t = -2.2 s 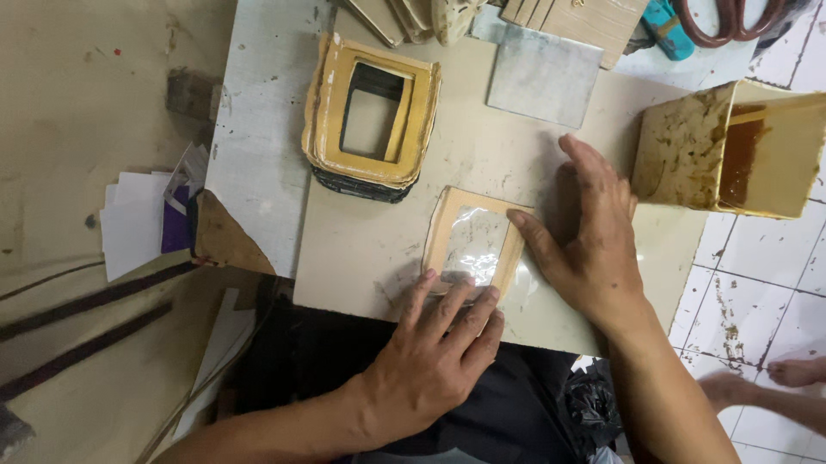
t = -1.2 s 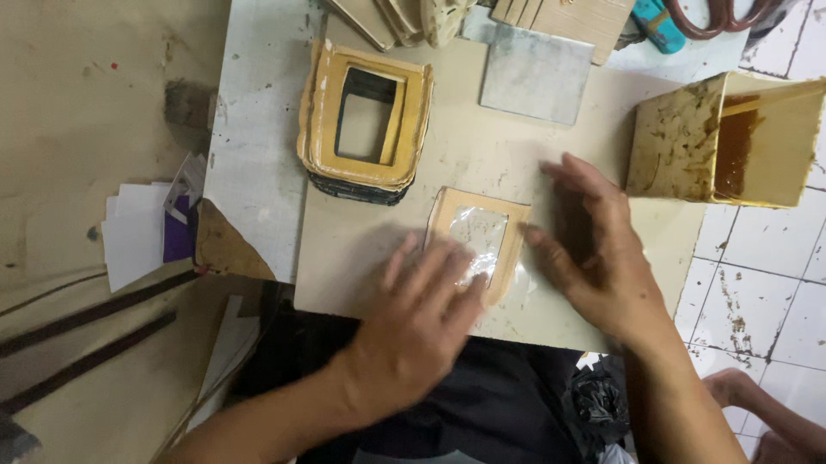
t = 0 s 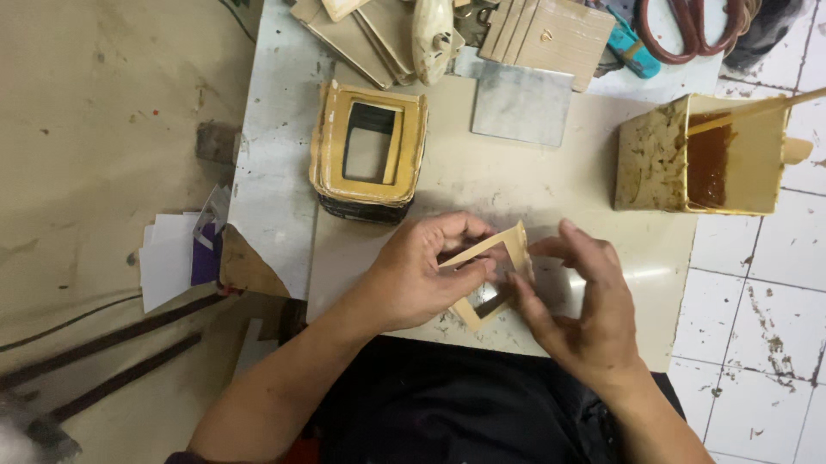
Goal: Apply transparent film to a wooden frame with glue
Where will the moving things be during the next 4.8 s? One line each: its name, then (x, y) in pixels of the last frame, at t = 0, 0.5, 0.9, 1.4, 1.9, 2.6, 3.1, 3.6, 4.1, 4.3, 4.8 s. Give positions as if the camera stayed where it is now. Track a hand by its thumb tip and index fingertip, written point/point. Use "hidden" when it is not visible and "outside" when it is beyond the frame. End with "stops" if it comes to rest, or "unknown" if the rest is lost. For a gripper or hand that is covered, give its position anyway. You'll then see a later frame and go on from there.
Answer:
tan frame with transparent film: (490, 275) (489, 276) (489, 278) (490, 281) (492, 281) (497, 263) (484, 257) stops
left hand: (496, 267)/(502, 253) (501, 264)/(512, 240) (496, 263)/(506, 243) (494, 267)/(505, 249) (491, 264)/(494, 250) (496, 233)/(532, 210) (508, 324)/(505, 297) (500, 327)/(504, 299) (500, 330)/(504, 302) (511, 334)/(506, 304) (515, 351)/(505, 306)
right hand: (518, 280)/(568, 226) (517, 267)/(538, 225) (513, 268)/(549, 221) (516, 273)/(553, 221) (517, 281)/(544, 228) (538, 266)/(580, 188) (528, 255)/(570, 185) (515, 250)/(554, 179) (508, 259)/(549, 182) (510, 265)/(544, 184) (510, 274)/(538, 192)

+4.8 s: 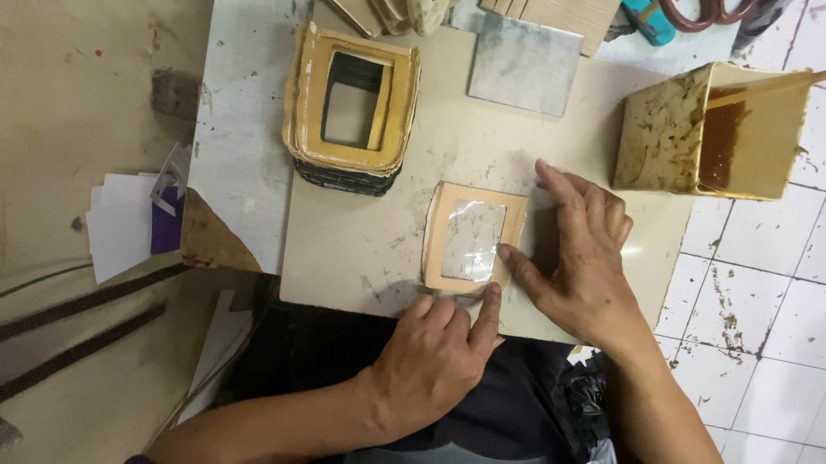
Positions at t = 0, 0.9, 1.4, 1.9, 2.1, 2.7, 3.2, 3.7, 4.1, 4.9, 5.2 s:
tan frame with transparent film: (474, 240) (474, 242) (471, 241) (472, 242) (467, 245) (479, 248) (483, 249) (490, 250) (493, 252) (477, 249) (476, 247)
left hand: (503, 334)/(496, 288) (502, 338)/(496, 290) (469, 327)/(448, 279) (445, 268)/(428, 214) (446, 251)/(433, 193) (450, 231)/(444, 239) (460, 232)/(457, 244) (466, 236)/(459, 229) (470, 234)/(460, 254) (446, 248)/(461, 210) (434, 238)/(459, 212)
right hand: (503, 255)/(540, 168) (509, 249)/(542, 159) (506, 241)/(549, 156) (478, 233)/(501, 163) (470, 221)/(476, 154) (476, 237)/(482, 137) (481, 234)/(483, 144) (486, 236)/(494, 145) (492, 235)/(499, 149) (501, 228)/(520, 159) (506, 222)/(512, 160)

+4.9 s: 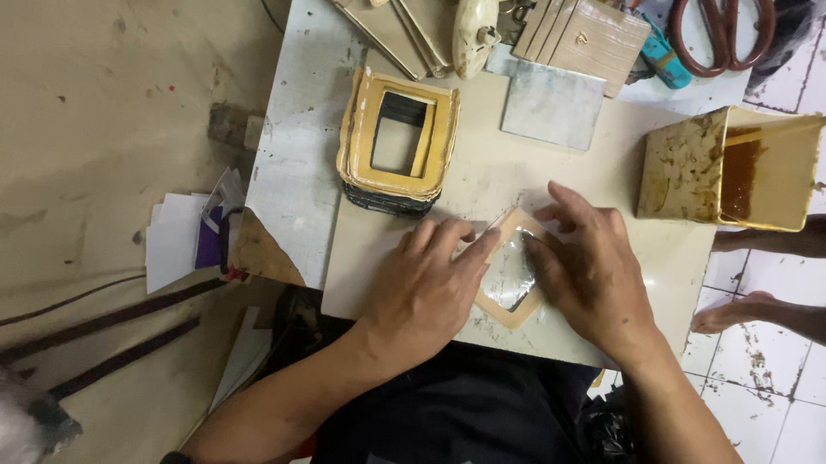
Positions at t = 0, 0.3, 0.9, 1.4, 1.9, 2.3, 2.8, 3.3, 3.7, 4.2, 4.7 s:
tan frame with transparent film: (511, 268) (509, 267) (511, 265) (514, 267) (512, 269) (513, 269) (513, 269) (513, 267) (520, 267) (533, 280) (514, 276)
left hand: (481, 267)/(497, 232) (470, 258)/(494, 234) (475, 256)/(500, 239) (483, 297)/(487, 271) (475, 313)/(474, 265) (480, 291)/(481, 253) (479, 312)/(483, 273) (480, 319)/(478, 275) (483, 312)/(466, 267) (475, 306)/(473, 279) (467, 275)/(486, 249)
right hand: (533, 250)/(553, 187) (536, 244)/(544, 188) (522, 231)/(546, 177) (510, 232)/(539, 167) (496, 236)/(537, 166) (496, 240)/(532, 166) (494, 245)/(532, 169) (491, 254)/(548, 150) (532, 221)/(561, 128) (602, 262)/(634, 209) (561, 276)/(590, 225)

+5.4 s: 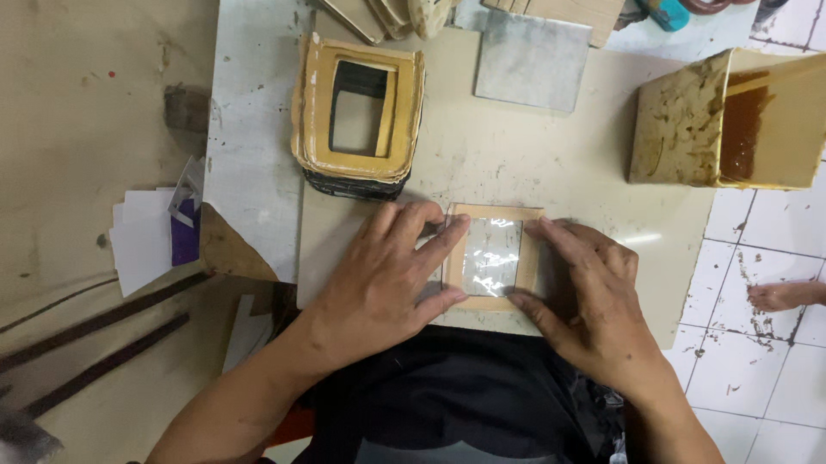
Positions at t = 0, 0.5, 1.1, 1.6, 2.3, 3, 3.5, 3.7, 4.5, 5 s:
tan frame with transparent film: (493, 256) (492, 258) (491, 261) (488, 259) (496, 266) (511, 235) (512, 227) (511, 228) (507, 228) (511, 222)
left hand: (462, 297)/(464, 218) (463, 298)/(464, 219) (454, 264)/(461, 219) (373, 231)/(369, 225) (477, 228)/(460, 213) (464, 200)/(479, 209) (465, 193)/(481, 195) (467, 194)/(483, 194) (463, 193)/(476, 193) (467, 186)/(478, 181)
right hand: (515, 300)/(538, 226) (502, 300)/(535, 216) (512, 301)/(556, 211) (417, 280)/(447, 200) (565, 161)/(622, 67) (570, 221)/(630, 152) (568, 213)/(631, 146) (570, 212)/(631, 147) (564, 212)/(621, 146) (569, 207)/(627, 142)

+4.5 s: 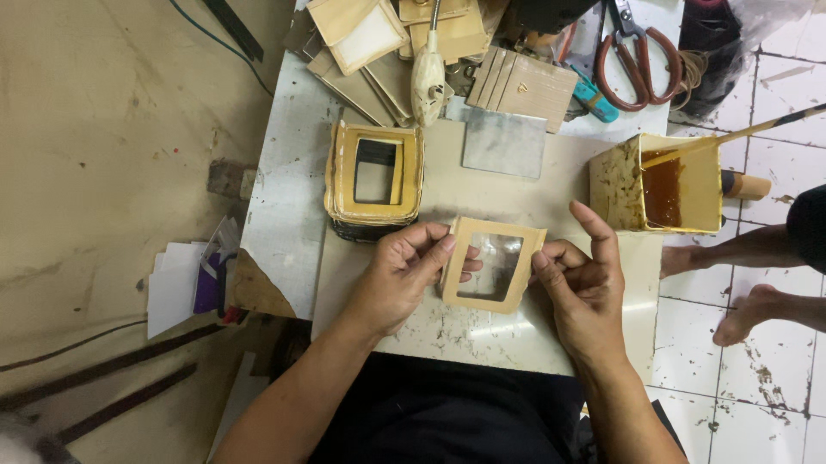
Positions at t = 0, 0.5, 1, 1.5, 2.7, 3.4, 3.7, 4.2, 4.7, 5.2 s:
tan frame with transparent film: (490, 266) (493, 261) (490, 255) (488, 256) (474, 273) stops
left hand: (454, 239)/(466, 240) (457, 233)/(467, 231) (453, 230)/(461, 228) (450, 227)/(460, 226) (421, 290)/(421, 259) (428, 330)/(436, 318) (448, 340)/(453, 316) (456, 339)/(450, 310) (451, 283)/(450, 247) (455, 280)/(459, 244)
right hand: (538, 257)/(577, 204) (541, 252)/(581, 202) (532, 261)/(570, 203) (532, 261)/(568, 202) (537, 322)/(541, 303) (522, 312)/(535, 271) (506, 308)/(540, 253) (504, 311)/(534, 245) (502, 313)/(532, 243) (506, 269)/(542, 207)

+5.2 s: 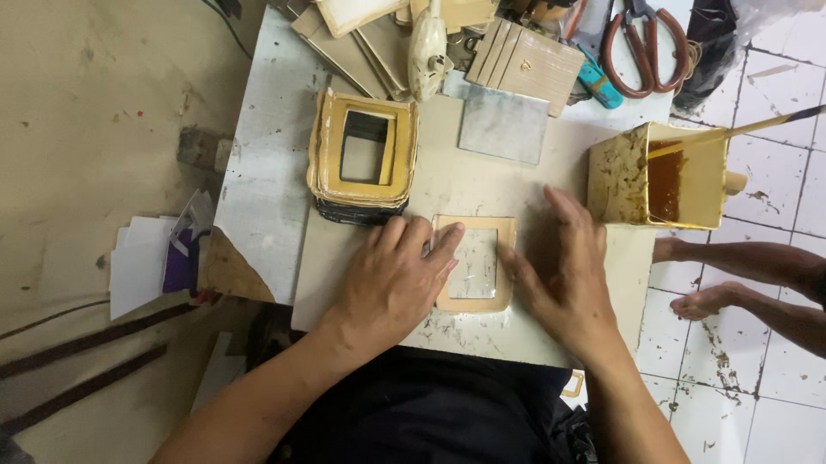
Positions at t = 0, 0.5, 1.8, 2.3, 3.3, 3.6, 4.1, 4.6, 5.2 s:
tan frame with transparent film: (474, 263) (471, 263) (496, 274) (644, 343) (730, 440) (621, 416) (622, 402) (622, 402) hidden
left hand: (450, 264)/(457, 227) (451, 268)/(457, 229) (469, 236)/(477, 207) (513, 301)/(519, 303) (517, 307)/(522, 293) (517, 304)/(520, 294) (517, 302)/(522, 292) (606, 397)/(594, 383) (363, 110)/(360, 78)
right hand: (505, 255)/(547, 191) (495, 291)/(529, 206) (584, 206)/(590, 137) (538, 330)/(599, 248) (647, 419)/(683, 397) (577, 407)/(600, 391) (528, 378)/(534, 359) (594, 389)/(618, 348) (558, 275)/(574, 235)

